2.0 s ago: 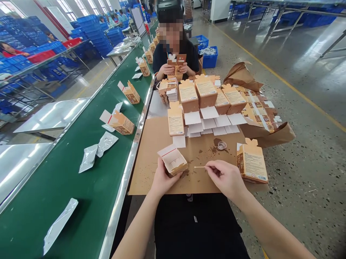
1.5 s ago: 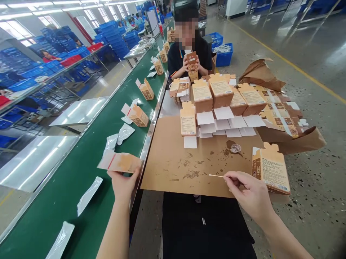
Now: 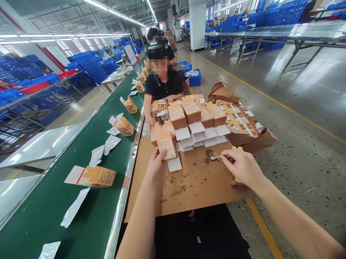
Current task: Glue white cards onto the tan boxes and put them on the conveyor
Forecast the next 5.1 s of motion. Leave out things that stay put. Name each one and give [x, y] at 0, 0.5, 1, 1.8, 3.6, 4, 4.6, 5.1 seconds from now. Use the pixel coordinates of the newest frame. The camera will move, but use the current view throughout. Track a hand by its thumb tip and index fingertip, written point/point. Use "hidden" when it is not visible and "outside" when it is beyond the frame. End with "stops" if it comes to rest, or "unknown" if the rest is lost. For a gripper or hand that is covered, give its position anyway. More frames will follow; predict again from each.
cotton swab: [217, 158] [215, 155] [188, 182] [202, 186] [218, 167] [213, 153] [195, 178] [195, 181]
tan box with white flaps: [167, 144] [165, 166] [163, 167] [119, 185] [130, 117] stops
tan box with white flaps: [156, 134] [156, 134] [156, 134] [156, 134] [150, 132] [166, 174] [167, 171] [167, 175]
left hand: [167, 149]/[166, 148] [171, 171]/[164, 167] [173, 172]/[165, 166] [135, 191]/[110, 195] [154, 131]/[153, 134] [162, 175]/[160, 172] [169, 175]/[164, 172] [174, 184]/[162, 176]
right hand: [223, 157]/[221, 162] [218, 156]/[217, 160] [191, 182]/[190, 189] [208, 183]/[208, 190] [228, 168]/[225, 176] [217, 152]/[216, 158] [202, 175]/[200, 180] [200, 179]/[198, 185]

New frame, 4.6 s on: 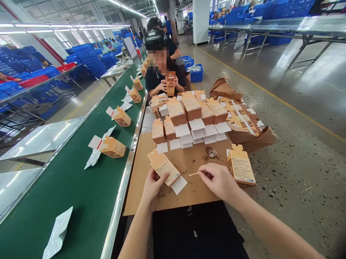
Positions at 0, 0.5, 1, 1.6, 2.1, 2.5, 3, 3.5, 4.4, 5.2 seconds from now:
cotton swab: [194, 174] [194, 177] [197, 182] [195, 179] [214, 179] [225, 185] [221, 152] [213, 152] [184, 180] [198, 186]
tan box with white flaps: [165, 168] [165, 171] [94, 192] [68, 190] [114, 115] stops
tan box with white flaps: [158, 132] [158, 132] [158, 132] [158, 132] [158, 132] [166, 128] [139, 170] [156, 166] [161, 168] [139, 178]
left hand: [168, 171]/[164, 168] [172, 180]/[161, 171] [115, 193]/[91, 199] [106, 191]/[84, 200] unknown
right hand: [201, 171]/[198, 177] [199, 175]/[197, 182] [204, 179]/[205, 186] [201, 175]/[201, 180] [222, 178]/[221, 184] [235, 185]/[232, 191] [228, 153]/[224, 159] [215, 150]/[215, 157] [188, 178]/[186, 185] [203, 183]/[203, 191]

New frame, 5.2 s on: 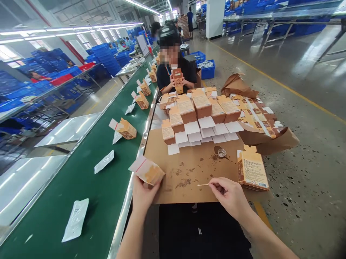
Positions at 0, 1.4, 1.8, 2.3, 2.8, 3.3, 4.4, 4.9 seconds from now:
cotton swab: [204, 185] [222, 183] [230, 178] [222, 152] [193, 175] [190, 171] [202, 178] [222, 180]
tan box with white flaps: [148, 171] [125, 118] stops
tan box with white flaps: [168, 132] [168, 132] [165, 144] [162, 163] [165, 161] [167, 163] [102, 182] [106, 163]
left hand: [158, 179]/[143, 176] [146, 146]/[142, 145] [167, 146]/[164, 150] [167, 170]/[160, 161] [174, 169]/[165, 160] [177, 173]/[166, 162] [126, 183]/[103, 186] [138, 154]/[134, 152]
right hand: [210, 182]/[209, 190] [232, 186]/[231, 190] [239, 181]/[238, 185] [225, 150]/[228, 158] [200, 172]/[197, 178] [195, 170]/[193, 177] [209, 178]/[210, 183] [231, 182]/[231, 189]

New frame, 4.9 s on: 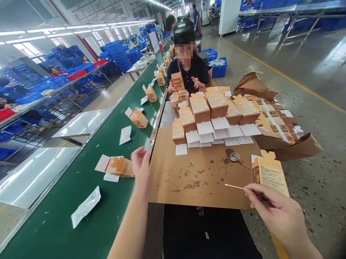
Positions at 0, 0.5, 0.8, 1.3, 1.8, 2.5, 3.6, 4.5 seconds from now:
cotton swab: [235, 186] [253, 177] [239, 155] [228, 163] [203, 179] [218, 186] [235, 185] [223, 169]
tan box with white flaps: [179, 132] [170, 150] [170, 173] [180, 163] [180, 165] [143, 173] [136, 134] [136, 134]
tan box with white flaps: [177, 81] [177, 81] [177, 81] [177, 81] [177, 81] [177, 81] hidden [184, 161]
left hand: [147, 152]/[143, 150] [172, 150]/[171, 150] [172, 182]/[170, 173] [184, 171]/[174, 163] [187, 176]/[174, 164] [154, 178]/[134, 179] unknown
right hand: [245, 190]/[244, 197] [267, 181]/[266, 183] [244, 154]/[243, 159] [235, 162]/[231, 165] [205, 177]/[204, 185] [225, 185]/[223, 193] [247, 187]/[243, 192] [230, 168]/[226, 172]

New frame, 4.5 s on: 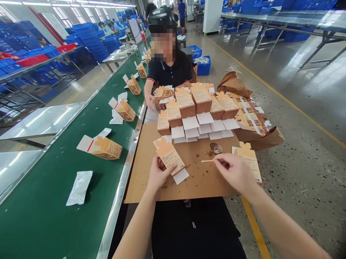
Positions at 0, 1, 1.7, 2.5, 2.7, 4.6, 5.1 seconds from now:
cotton swab: [208, 161] [202, 176] [198, 177] [217, 169] [220, 157] [195, 178] [198, 177]
tan box with white flaps: [170, 157] [163, 166] [94, 185] [127, 117] stops
tan box with white flaps: [164, 122] [164, 122] [164, 122] [164, 122] [164, 123] [92, 180] [102, 160]
left hand: [177, 164]/[165, 158] [167, 176]/[151, 169] [115, 187]/[87, 193] [149, 129]/[147, 130] [165, 122]/[161, 125] [113, 181]/[84, 188] [128, 166]/[107, 163]
right hand: [214, 160]/[210, 164] [210, 174]/[207, 182] [204, 176]/[205, 182] [228, 168]/[224, 173] [228, 157]/[224, 162] [203, 178]/[201, 186] [206, 176]/[203, 184]

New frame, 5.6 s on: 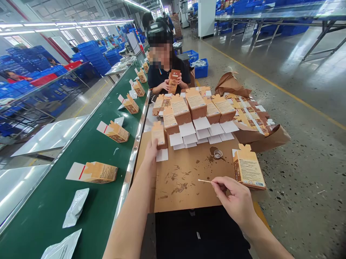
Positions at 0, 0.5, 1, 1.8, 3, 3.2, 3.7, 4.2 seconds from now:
cotton swab: [205, 181] [190, 182] [195, 184] [200, 194] [196, 192] [190, 187] [189, 186] [201, 183]
tan box with white flaps: [163, 145] [163, 165] [170, 171] [92, 199] [105, 171] stops
tan box with white flaps: [174, 81] [174, 81] [174, 81] [174, 81] [151, 140] [150, 163] [161, 168] [169, 173]
right hand: [215, 181]/[211, 188] [193, 181]/[192, 188] [200, 183]/[200, 191] [205, 191]/[207, 200] [199, 181]/[207, 194] [194, 179]/[202, 194] [191, 186]/[194, 194] [206, 186]/[210, 198]

